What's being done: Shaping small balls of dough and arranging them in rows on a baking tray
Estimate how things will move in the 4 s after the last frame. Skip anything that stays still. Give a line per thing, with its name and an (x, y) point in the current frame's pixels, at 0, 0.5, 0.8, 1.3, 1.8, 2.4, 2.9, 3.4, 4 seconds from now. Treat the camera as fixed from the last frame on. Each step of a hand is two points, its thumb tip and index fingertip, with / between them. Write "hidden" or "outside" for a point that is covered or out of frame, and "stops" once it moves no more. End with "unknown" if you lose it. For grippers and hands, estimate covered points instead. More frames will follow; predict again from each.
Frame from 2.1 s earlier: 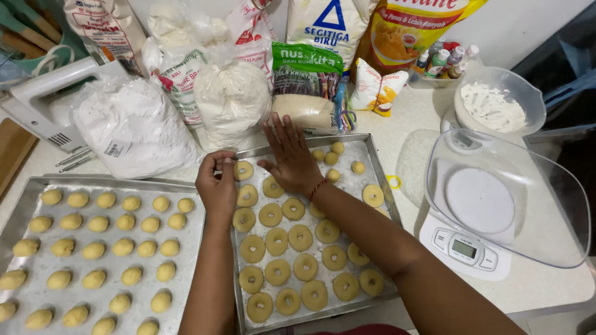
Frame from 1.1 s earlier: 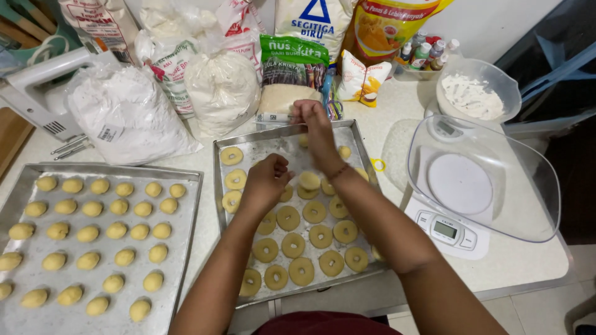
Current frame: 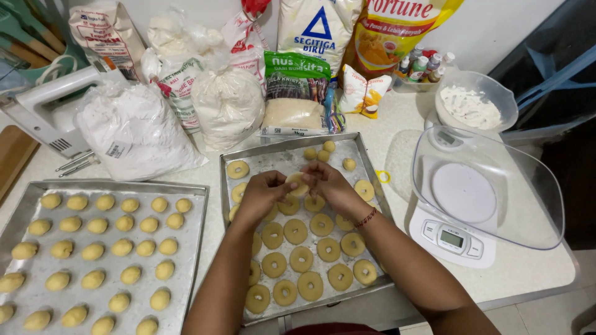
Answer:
right hand: (300, 175)/(301, 172) (293, 185)/(298, 187) (294, 182)/(301, 187) (303, 176)/(302, 182) (304, 174)/(304, 180) (299, 176)/(301, 180) (301, 173)/(299, 172) (300, 176)/(300, 178) (294, 183)/(298, 183)

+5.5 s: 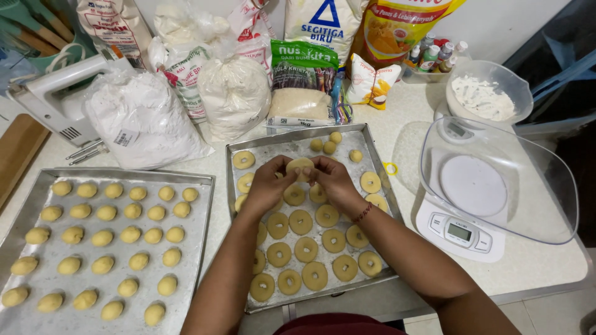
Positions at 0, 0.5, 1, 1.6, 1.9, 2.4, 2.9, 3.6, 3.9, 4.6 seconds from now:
right hand: (306, 170)/(303, 166) (302, 169)/(302, 165) (300, 172)/(303, 172) (305, 169)/(303, 166) (305, 172)/(301, 169) (309, 167)/(306, 164) (306, 174)/(302, 170) (304, 165)/(303, 155) (302, 165)/(297, 154) (301, 174)/(306, 150)

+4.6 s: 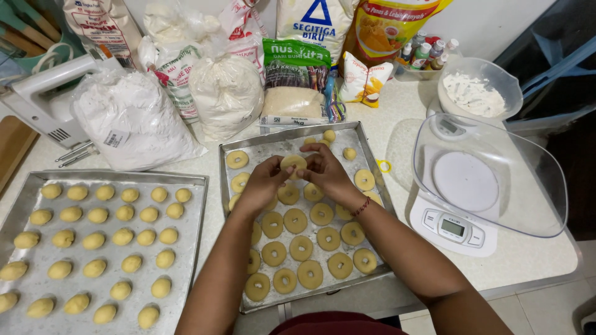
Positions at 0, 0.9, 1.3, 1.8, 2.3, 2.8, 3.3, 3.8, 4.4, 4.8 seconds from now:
left hand: (292, 167)/(294, 166) (291, 168)/(292, 169) (288, 161)/(285, 156) (260, 150)/(266, 150) (264, 153)/(270, 152) stops
right hand: (297, 174)/(302, 149) (299, 170)/(301, 152) (302, 162)/(303, 152) (304, 173)/(300, 170) (303, 178)/(300, 171) (296, 177)/(298, 170) (298, 174)/(298, 168) (299, 175)/(299, 171) (294, 178)/(297, 169) (296, 175)/(296, 167)

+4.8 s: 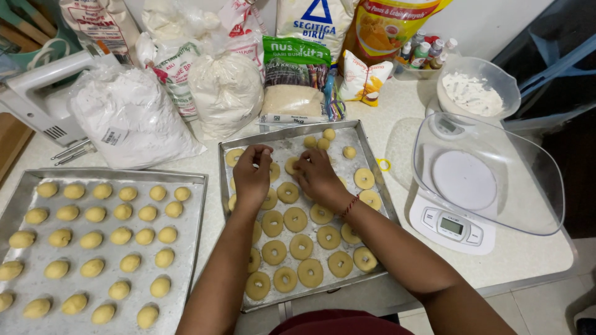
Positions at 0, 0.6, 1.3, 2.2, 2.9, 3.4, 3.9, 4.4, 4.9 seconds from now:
yellow dough piece: (293, 166) (293, 168) (295, 167) hidden (296, 169) (268, 151) stops
yellow dough piece: (331, 158) (331, 158) (331, 158) (331, 158) hidden hidden (318, 162) (306, 169) (306, 169)
left hand: (265, 153)/(271, 152) (264, 152)/(270, 152) (265, 152)/(272, 151) (265, 152)/(271, 151) (233, 150)/(240, 145) (236, 150)/(241, 147) (258, 154)/(263, 152) (259, 154)/(265, 154) (249, 148)/(254, 146)
right hand: (296, 175)/(296, 167) (304, 174)/(297, 168) (297, 175)/(297, 169) (284, 194)/(287, 163) (305, 171)/(304, 160) (293, 142)/(286, 135) (320, 171)/(317, 156) (291, 130)/(293, 122) (255, 156)/(258, 118)

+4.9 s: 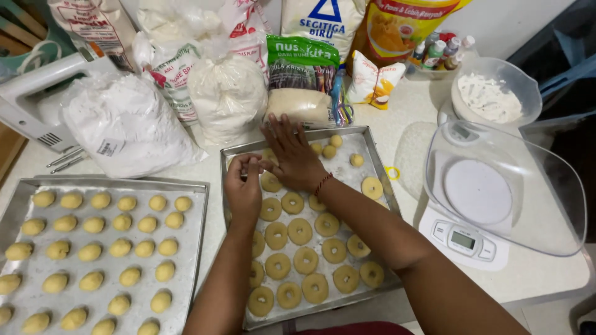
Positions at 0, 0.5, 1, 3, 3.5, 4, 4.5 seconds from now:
yellow dough piece: (313, 180) (313, 180) (313, 180) (309, 176) (311, 180) (311, 172) (313, 161)
left hand: (253, 158)/(259, 156) (250, 154)/(253, 148) (286, 179)/(284, 173) unknown
right hand: (259, 165)/(263, 126) (261, 163)/(268, 124) (301, 133)/(290, 132) (324, 183)/(312, 181) (321, 186)/(313, 184) (313, 169)/(318, 167) (310, 163)/(322, 141)

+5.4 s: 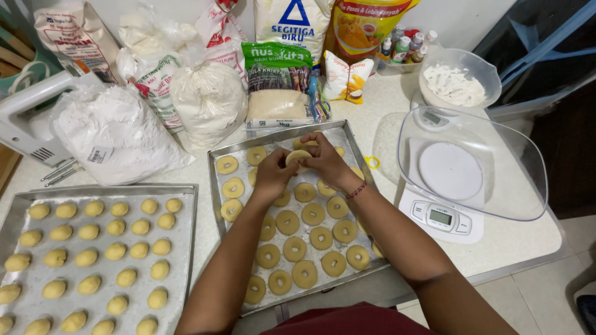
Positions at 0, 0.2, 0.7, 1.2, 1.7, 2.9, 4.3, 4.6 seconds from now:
yellow dough piece: (298, 159) (297, 155) (299, 158) (293, 161) (296, 160) (289, 173) stops
left hand: (297, 161)/(296, 160) (298, 154)/(296, 154) (296, 160)/(295, 158) (290, 159)/(290, 158) (293, 160)/(292, 158) (276, 163)/(286, 155) (351, 223)/(341, 213) (367, 271)/(362, 248)
right hand: (298, 161)/(300, 141) (298, 157)/(303, 136) (299, 160)/(299, 139) (296, 164)/(293, 152) (298, 157)/(295, 157) (316, 160)/(301, 161) (316, 147)/(313, 144) (298, 149)/(291, 143)

